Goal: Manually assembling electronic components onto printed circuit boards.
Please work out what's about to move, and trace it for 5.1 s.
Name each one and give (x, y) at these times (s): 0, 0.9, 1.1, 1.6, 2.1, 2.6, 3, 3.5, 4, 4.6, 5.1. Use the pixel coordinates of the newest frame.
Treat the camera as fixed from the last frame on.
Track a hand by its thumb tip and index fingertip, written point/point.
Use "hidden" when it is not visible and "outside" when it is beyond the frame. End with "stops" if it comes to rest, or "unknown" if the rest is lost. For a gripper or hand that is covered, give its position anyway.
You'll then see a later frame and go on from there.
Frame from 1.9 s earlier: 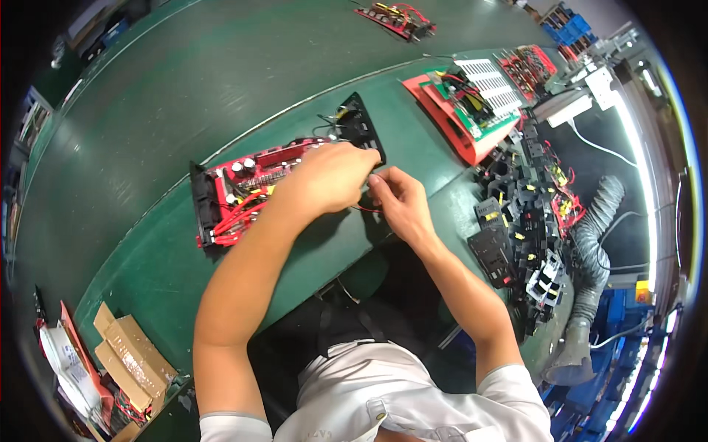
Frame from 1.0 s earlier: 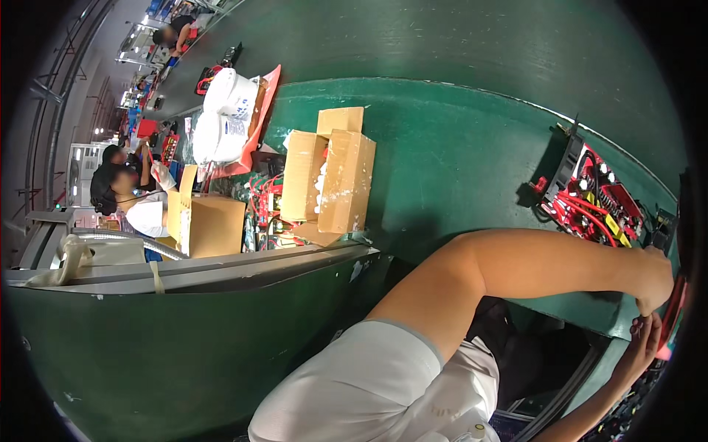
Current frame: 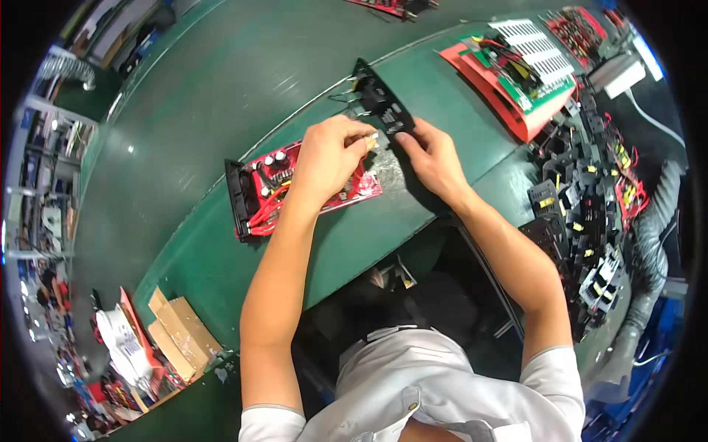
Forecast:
black plastic end panel: (383, 102) (379, 100) (376, 99) (378, 103) (390, 106) (390, 106) (388, 110) (400, 102) (414, 102) (421, 102) (404, 117)
left hand: (368, 141)/(367, 129) (362, 147)/(361, 136) (364, 146)/(362, 137) (364, 148)/(361, 112) (373, 157)/(377, 102) (383, 158)/(383, 146) (367, 145)/(368, 134) (365, 150)/(367, 139) (368, 150)/(369, 139) (371, 150)/(372, 140) (378, 154)/(377, 147)
right hand: (397, 134)/(393, 126) (387, 141)/(381, 120) (389, 143)/(383, 118) (387, 146)/(388, 120) (388, 154)/(390, 150) (393, 152)/(395, 158) (389, 143)/(390, 117) (394, 147)/(389, 117) (394, 147)/(390, 118) (396, 149)/(392, 120) (394, 156)/(391, 126)

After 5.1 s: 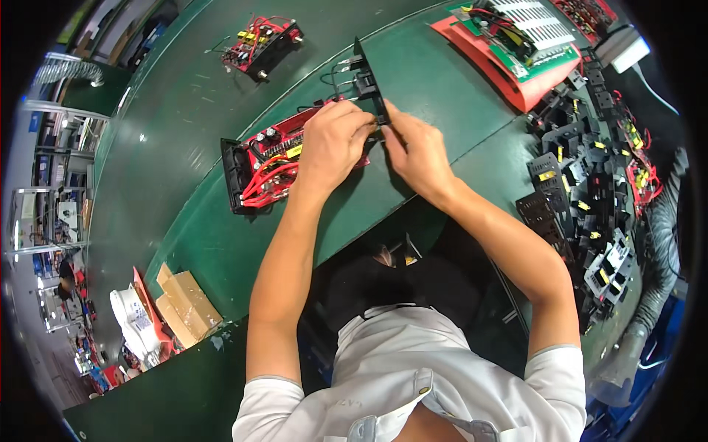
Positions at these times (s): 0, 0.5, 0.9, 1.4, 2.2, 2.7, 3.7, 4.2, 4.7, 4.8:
red circuit board assembly: (281, 160) (281, 160) (301, 144) outside (271, 48) stops
black plastic end panel: (370, 82) (382, 86) (387, 73) outside (310, 4) stops
red circuit board assembly: (261, 46) (261, 46) (261, 46) (261, 46) (216, 84) (300, 33) (338, 124) (321, 125) stops
black plastic end panel: hidden hidden hidden hidden hidden hidden (609, 180) (598, 160) (438, 167) (433, 179)
left hand: (370, 126)/(369, 119) (283, 140)/(253, 108) (242, 159)/(243, 137) (293, 13)/(291, 11) (221, 112)/(213, 95) (216, 86)/(234, 62) (275, 136)/(262, 89) (251, 136)/(246, 97) (428, 180)/(432, 129) (418, 190)/(433, 127)
right hand: (387, 128)/(383, 98) (390, 123)/(389, 97) (387, 119)/(393, 91) (387, 127)/(393, 99) (384, 116)/(387, 93) (388, 159)/(384, 139) (616, 189)/(623, 183) (610, 186)/(615, 175) (466, 191)/(461, 154) (463, 202)/(456, 136)

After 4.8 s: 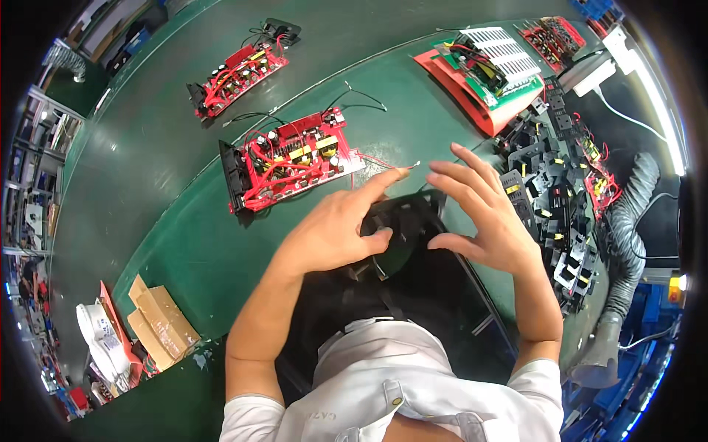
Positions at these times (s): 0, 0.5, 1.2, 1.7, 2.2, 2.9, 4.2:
black plastic end panel: (405, 219) (433, 113) (401, 98) (382, 101) (385, 102) (376, 99) (379, 99)
left hand: (390, 230)/(404, 166) (349, 97)/(335, 79) (347, 94)/(346, 96) (323, 79)/(330, 87) (351, 105)/(354, 99) (351, 101)/(355, 95) (344, 91)/(343, 83)
right hand: (434, 238)/(428, 175) (429, 112)/(424, 98) (403, 93)/(394, 87) (384, 103)/(371, 94) (389, 100)/(373, 91) (370, 109)/(374, 88) (376, 107)/(374, 85)

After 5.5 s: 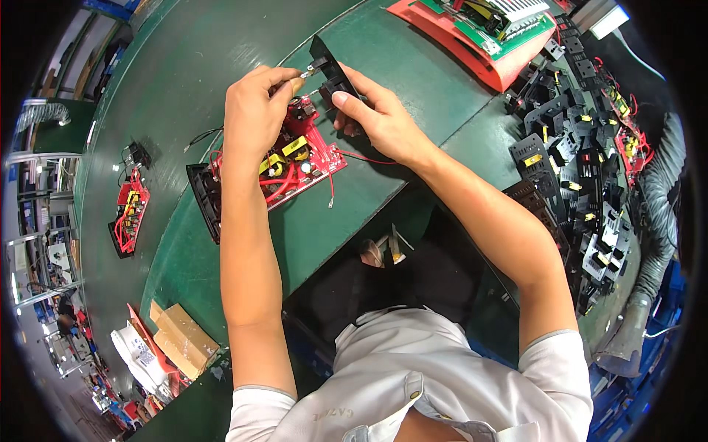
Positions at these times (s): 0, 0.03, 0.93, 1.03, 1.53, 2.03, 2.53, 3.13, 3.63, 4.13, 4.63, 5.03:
black plastic end panel: (334, 80) (334, 80) (352, 77) (348, 74) (345, 77) (344, 77) (339, 78) (349, 73) (344, 82) (342, 84) stops
left hand: (296, 81)/(296, 70) (297, 81)/(296, 71) (229, 131)/(219, 101) (209, 146)/(205, 124) (293, 89)/(295, 74) (323, 104)/(322, 97) (321, 108)/(319, 101) (283, 85)/(284, 72) (301, 79)/(290, 68) (299, 76)/(294, 67) (298, 77)/(292, 72) (298, 82)/(296, 70)
right hand: (333, 96)/(325, 65) (333, 97)/(324, 66) (354, 87)/(343, 68) (348, 86)/(338, 70) (348, 78)/(335, 71) (346, 77)/(332, 65) (335, 91)/(339, 60) (345, 95)/(341, 62) (338, 107)/(345, 57) (337, 109)/(339, 55) stops

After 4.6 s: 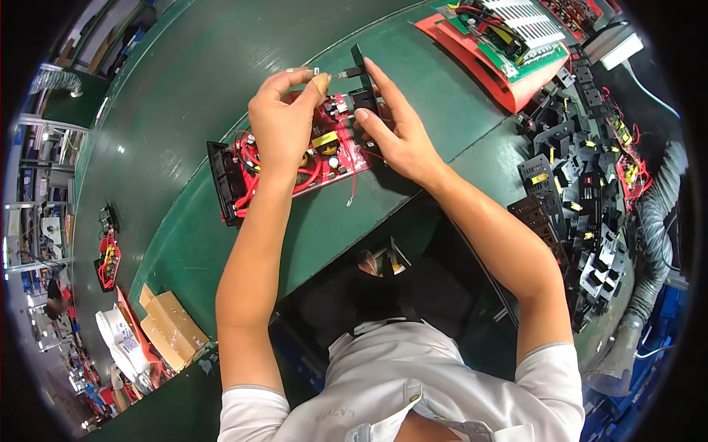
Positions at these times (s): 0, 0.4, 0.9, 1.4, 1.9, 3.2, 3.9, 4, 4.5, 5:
red circuit board assembly: (303, 157) (303, 157) (303, 157) (303, 157) (303, 157) (303, 157) (303, 157) (303, 157) (294, 161) (286, 156)
black plastic end panel: (364, 88) (360, 89) (356, 92) (356, 95) (353, 94) (375, 80) (393, 84) (389, 77) (371, 71) (371, 71)
left hand: (321, 76)/(314, 72) (321, 81)/(320, 69) (322, 91)/(326, 79) (319, 93)/(324, 81) (317, 94)/(321, 82) (293, 77)/(292, 56) (280, 105)/(281, 81) (278, 107)/(282, 82) (299, 116)/(306, 89) (349, 160)/(368, 156)
right hand: (356, 115)/(364, 63) (355, 115)/(360, 60) (352, 118)/(353, 65) (351, 121)/(352, 69) (348, 120)/(350, 65) (371, 100)/(374, 58) (388, 98)/(388, 75) (389, 90)/(389, 67) (390, 189)/(357, 177) (419, 168)/(419, 152)

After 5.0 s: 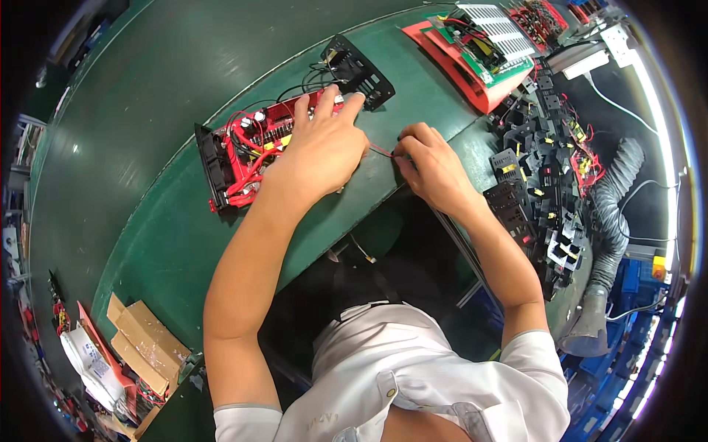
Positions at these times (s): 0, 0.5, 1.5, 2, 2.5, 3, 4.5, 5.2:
left hand: (334, 154)/(352, 151) (379, 125)/(381, 108) (368, 112)/(370, 101) (346, 107)/(346, 97) (341, 109)/(344, 99) (340, 111)/(341, 103) (369, 115)/(385, 85) (370, 114)/(371, 101)
right hand: (399, 162)/(400, 148) (393, 122)/(390, 121) (378, 108)/(378, 114) (364, 105)/(364, 88) (366, 104)/(364, 84) (366, 108)/(367, 82) (386, 110)/(381, 116) (378, 107)/(375, 116)

